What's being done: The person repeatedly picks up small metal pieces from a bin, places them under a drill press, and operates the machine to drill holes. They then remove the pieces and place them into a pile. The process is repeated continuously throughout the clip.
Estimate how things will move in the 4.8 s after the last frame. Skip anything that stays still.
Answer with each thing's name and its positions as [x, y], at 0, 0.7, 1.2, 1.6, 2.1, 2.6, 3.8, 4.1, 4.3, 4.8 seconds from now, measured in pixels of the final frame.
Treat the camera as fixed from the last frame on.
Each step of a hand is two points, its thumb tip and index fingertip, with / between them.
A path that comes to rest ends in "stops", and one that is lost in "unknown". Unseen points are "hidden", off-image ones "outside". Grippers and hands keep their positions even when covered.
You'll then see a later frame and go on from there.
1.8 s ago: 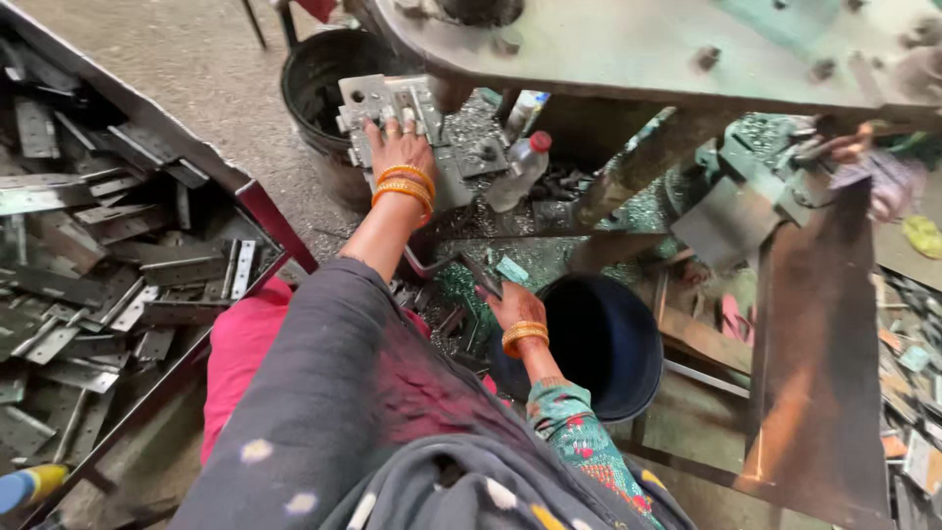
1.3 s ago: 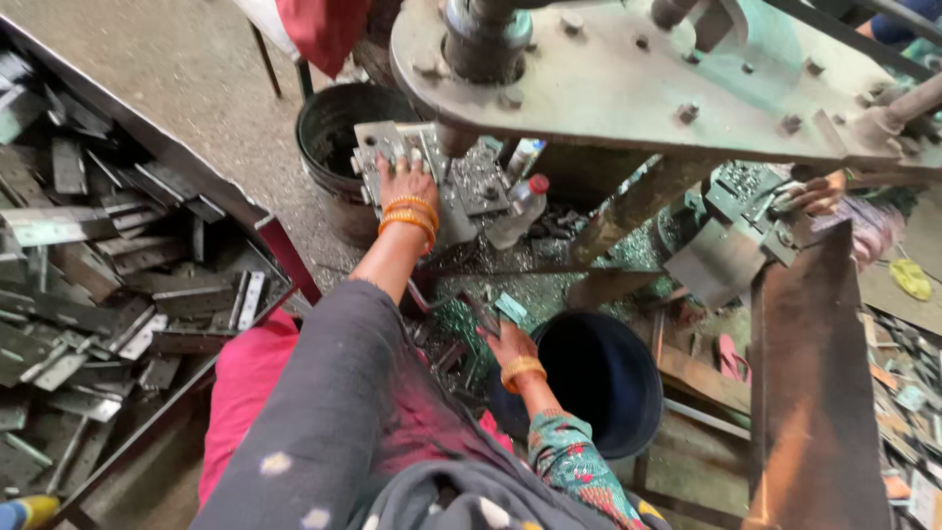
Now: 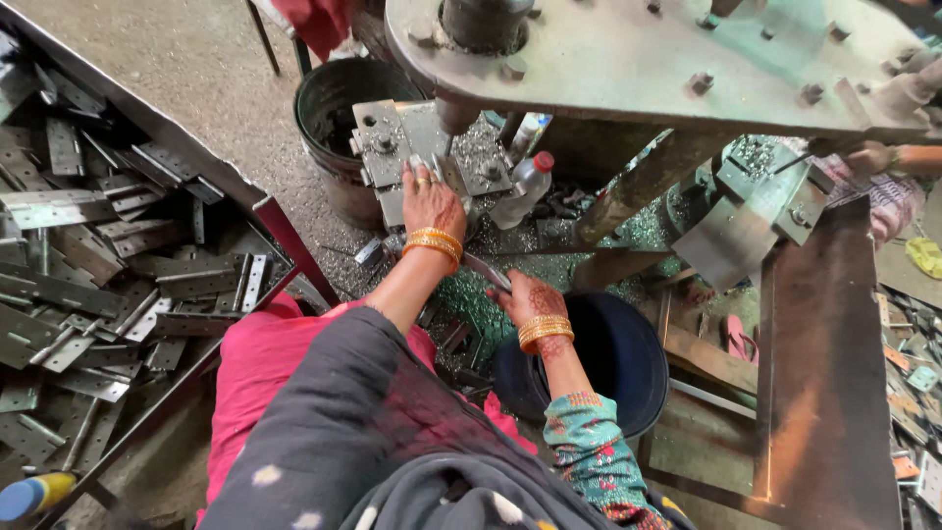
steel butt hinge: [439, 177] [432, 158] [428, 139] [423, 128] stops
steel butt hinge: hidden hidden hidden hidden hidden hidden [440, 173] [439, 174] [435, 178] [425, 154]
left hand: [448, 194]/[432, 176] [440, 179]/[431, 161] [436, 179]/[430, 157] [433, 163]/[426, 145] [310, 240]/[307, 230] [212, 258]/[211, 244] [451, 198]/[441, 182] [450, 202]/[436, 189] [446, 196]/[435, 180] [429, 179]/[422, 173]
right hand: [489, 293]/[511, 290] [488, 309]/[500, 306] [483, 302]/[500, 303] [487, 303]/[506, 305] [507, 287]/[527, 280] [499, 284]/[519, 281] [493, 299]/[511, 301] [485, 310]/[501, 312] [489, 306]/[508, 315] [491, 296]/[509, 300]

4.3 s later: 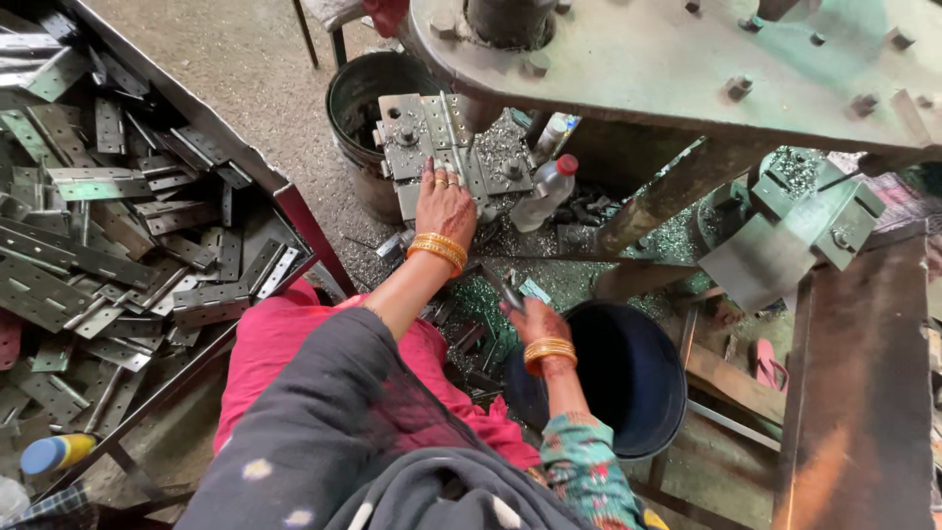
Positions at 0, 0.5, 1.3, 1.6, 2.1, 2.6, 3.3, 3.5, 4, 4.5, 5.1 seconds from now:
bent metal lever handle: [492, 275] [487, 260] [487, 268] [491, 259] [493, 263] [490, 276] [489, 265] [493, 266] [495, 267] [500, 252] [506, 264]
steel butt hinge: [455, 169] [446, 144] [440, 112] [478, 211] [471, 192] [463, 173] [455, 148] [454, 131] [452, 108] stops
left hand: [464, 188]/[454, 170] [448, 169]/[442, 164] [447, 158]/[443, 146] [467, 222]/[470, 208] [465, 217]/[462, 204] [467, 184]/[455, 170] [458, 172]/[453, 166] [462, 161]/[452, 142] [462, 156]/[456, 137] [288, 248]/[285, 243] [249, 250]/[239, 234]
right hand: [503, 304]/[522, 314] [505, 293]/[524, 298] [494, 299]/[514, 299] [516, 275]/[532, 270] [514, 277]/[531, 278] [501, 295]/[518, 308] [504, 293]/[526, 302] [502, 291]/[523, 304] [502, 288]/[524, 298] [516, 287]/[533, 290] [509, 293]/[526, 293]

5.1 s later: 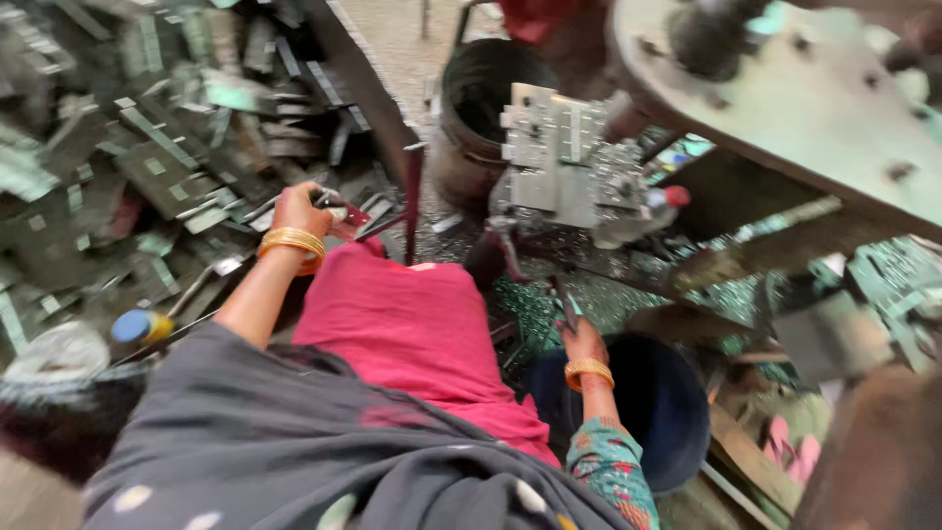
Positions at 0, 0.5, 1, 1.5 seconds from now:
steel butt hinge: [339, 211] [572, 196] [569, 189] [562, 167]
left hand: [343, 212]/[337, 195] [585, 237]/[575, 201] [565, 214]/[556, 199] [556, 198]/[551, 189]

